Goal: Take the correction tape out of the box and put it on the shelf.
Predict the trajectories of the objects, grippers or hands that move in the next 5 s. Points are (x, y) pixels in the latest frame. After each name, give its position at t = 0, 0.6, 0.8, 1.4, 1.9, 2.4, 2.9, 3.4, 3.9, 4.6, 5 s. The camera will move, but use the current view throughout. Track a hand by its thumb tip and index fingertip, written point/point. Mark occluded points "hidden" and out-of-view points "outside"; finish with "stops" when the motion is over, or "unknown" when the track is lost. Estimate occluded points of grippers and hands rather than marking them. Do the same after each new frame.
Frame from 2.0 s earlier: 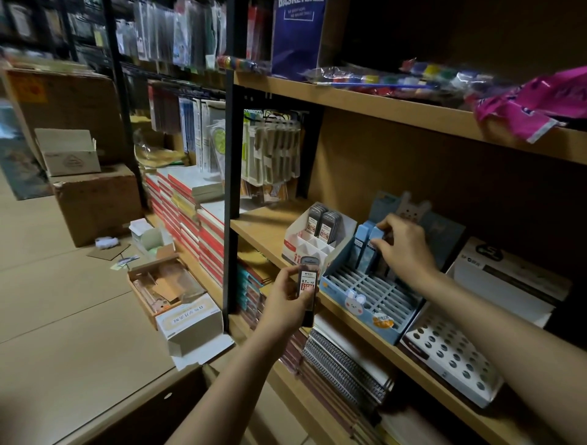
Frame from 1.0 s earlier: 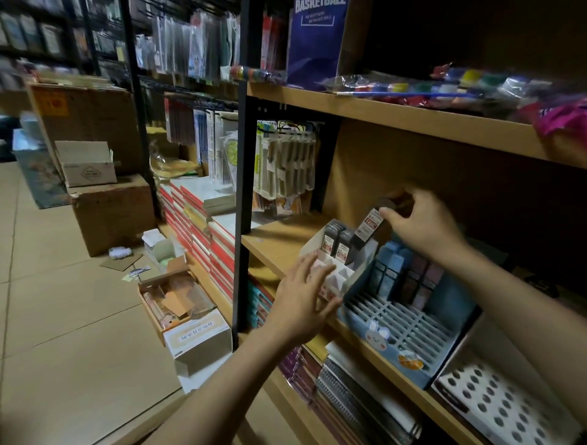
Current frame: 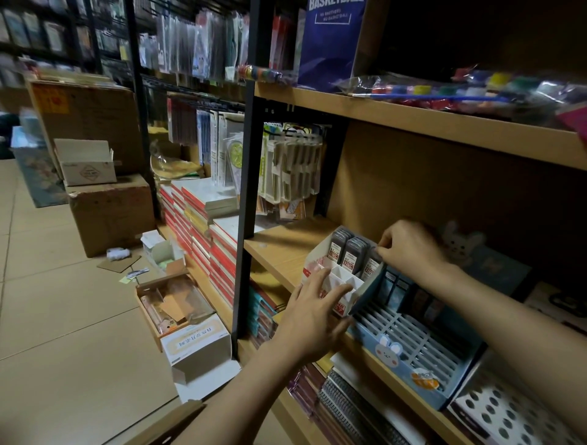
black case with white label: hidden hidden hidden outside outside outside outside outside outside (328, 382) (332, 367)
green slim case: hidden hidden hidden hidden hidden hidden hidden outside outside (468, 352) (462, 315)
left hand: (352, 316)/(351, 277) outside outside outside outside outside outside outside outside (333, 384)/(331, 352) (335, 366)/(333, 339)
right hand: (373, 249)/(378, 252) outside/(251, 444) outside outside outside outside outside outside outside/(217, 443) (453, 341)/(494, 316) (460, 304)/(471, 289)

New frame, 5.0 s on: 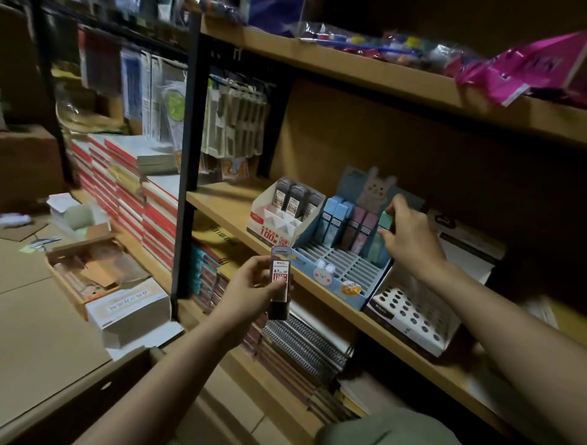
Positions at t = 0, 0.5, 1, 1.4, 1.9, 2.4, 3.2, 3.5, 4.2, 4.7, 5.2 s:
black case with white label: (280, 282) (288, 286) (289, 286) (297, 240) (320, 189) (311, 208) stops
left hand: (283, 280)/(281, 258) (291, 287)/(291, 265) (291, 285)/(289, 263) (299, 236)/(300, 218) (305, 248)/(299, 211) (302, 251)/(302, 216) (351, 312)/(355, 281) (326, 320)/(331, 288) outside outside outside
right hand: (378, 231)/(387, 216) (376, 234)/(382, 217) (375, 226)/(383, 216) (303, 225)/(302, 212) (328, 177)/(331, 168) (315, 193)/(319, 197) (389, 323)/(387, 288) (359, 303)/(357, 290) outside outside outside

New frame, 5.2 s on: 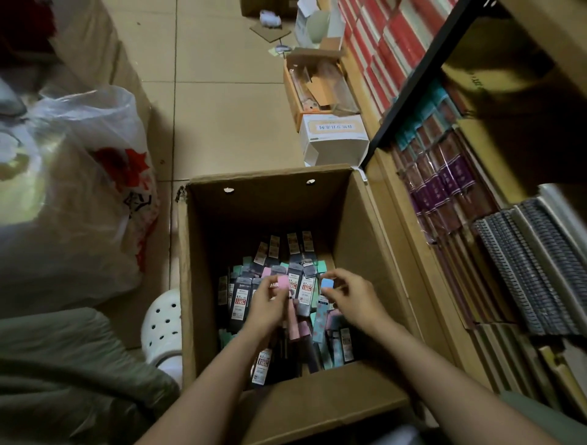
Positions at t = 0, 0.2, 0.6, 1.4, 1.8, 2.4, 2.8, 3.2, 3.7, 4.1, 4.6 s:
pink slim case: (288, 306) (294, 300) (270, 280) (295, 286) (298, 289) (289, 284) (377, 198) outside outside outside outside
blue slim case: (322, 308) (310, 305) (280, 282) (304, 292) (309, 299) (299, 293) (394, 210) outside outside outside outside
black case with white label: (306, 290) (306, 290) (306, 290) (306, 290) (322, 292) (331, 303) (420, 250) outside hidden outside outside
large open cardboard box: (293, 303) (293, 303) (293, 303) (316, 298) (339, 202) stops
left hand: (285, 286)/(287, 279) (290, 277)/(299, 274) (283, 282)/(275, 265) (306, 294)/(302, 276) (311, 297)/(304, 281) (302, 291)/(297, 290) (394, 212)/(385, 200) outside outside outside outside
right hand: (322, 288)/(320, 277) (313, 281)/(311, 269) (323, 268)/(306, 230) (362, 242)/(370, 212) (325, 289)/(343, 277) (330, 306)/(342, 278) (412, 245)/(442, 205) outside unknown

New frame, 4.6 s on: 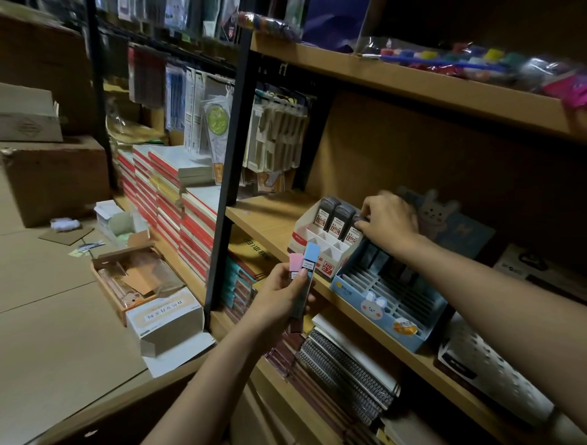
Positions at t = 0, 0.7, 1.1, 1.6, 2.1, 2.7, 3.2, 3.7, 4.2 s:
pink slim case: (295, 272) (346, 296) (326, 298) (316, 289) (336, 285) (431, 259) (410, 258) (398, 259) (402, 256)
blue slim case: (306, 273) (363, 294) (389, 246) (372, 247) stops
left hand: (307, 270)/(310, 265) (359, 295)/(367, 286) (330, 293)/(341, 281) (328, 298)/(330, 276) (345, 300)/(349, 276) (377, 344)/(383, 290) (367, 336)/(374, 292) (367, 340)/(374, 293) outside/(264, 429)
right hand: (356, 220)/(363, 215) (373, 282)/(380, 268) (397, 231)/(407, 224) (373, 236)/(381, 231) (365, 264)/(371, 243) (446, 243)/(457, 239) (418, 245)/(424, 243) (408, 244)/(413, 239) (306, 404)/(306, 395)

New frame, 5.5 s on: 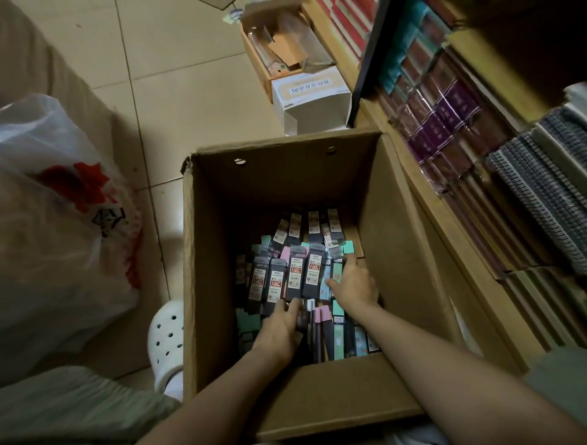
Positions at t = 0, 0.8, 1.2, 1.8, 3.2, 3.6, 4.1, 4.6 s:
black case with white label: (298, 330) (333, 216) outside outside outside hidden outside outside
green slim case: (338, 283) (381, 218) hidden hidden hidden hidden hidden hidden
left hand: (298, 326)/(303, 300) (344, 208)/(348, 167) outside outside unknown
right hand: (328, 277)/(346, 260) (365, 231)/(394, 150) unknown

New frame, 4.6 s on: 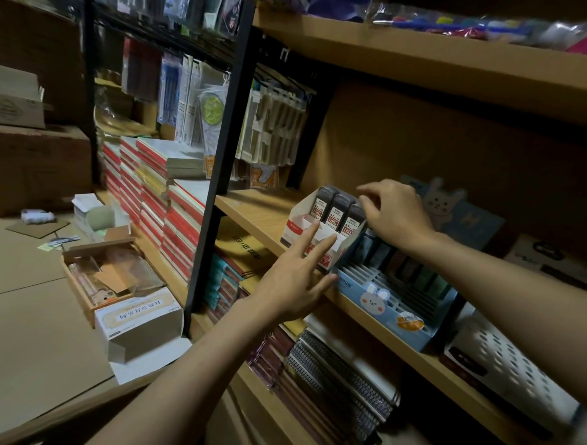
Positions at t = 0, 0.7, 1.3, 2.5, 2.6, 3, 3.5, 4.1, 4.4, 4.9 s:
blue slim case: outside outside outside outside outside outside outside outside outside (235, 338)
green slim case: outside outside outside outside outside outside outside outside outside (242, 331)
black case with white label: hidden outside outside outside outside outside outside outside outside (308, 325)
left hand: (339, 274)/(337, 229) outside outside outside outside outside outside outside outside (260, 321)/(257, 304)
right hand: (362, 193)/(359, 188) outside outside outside outside outside outside outside outside (320, 316)/(326, 286)

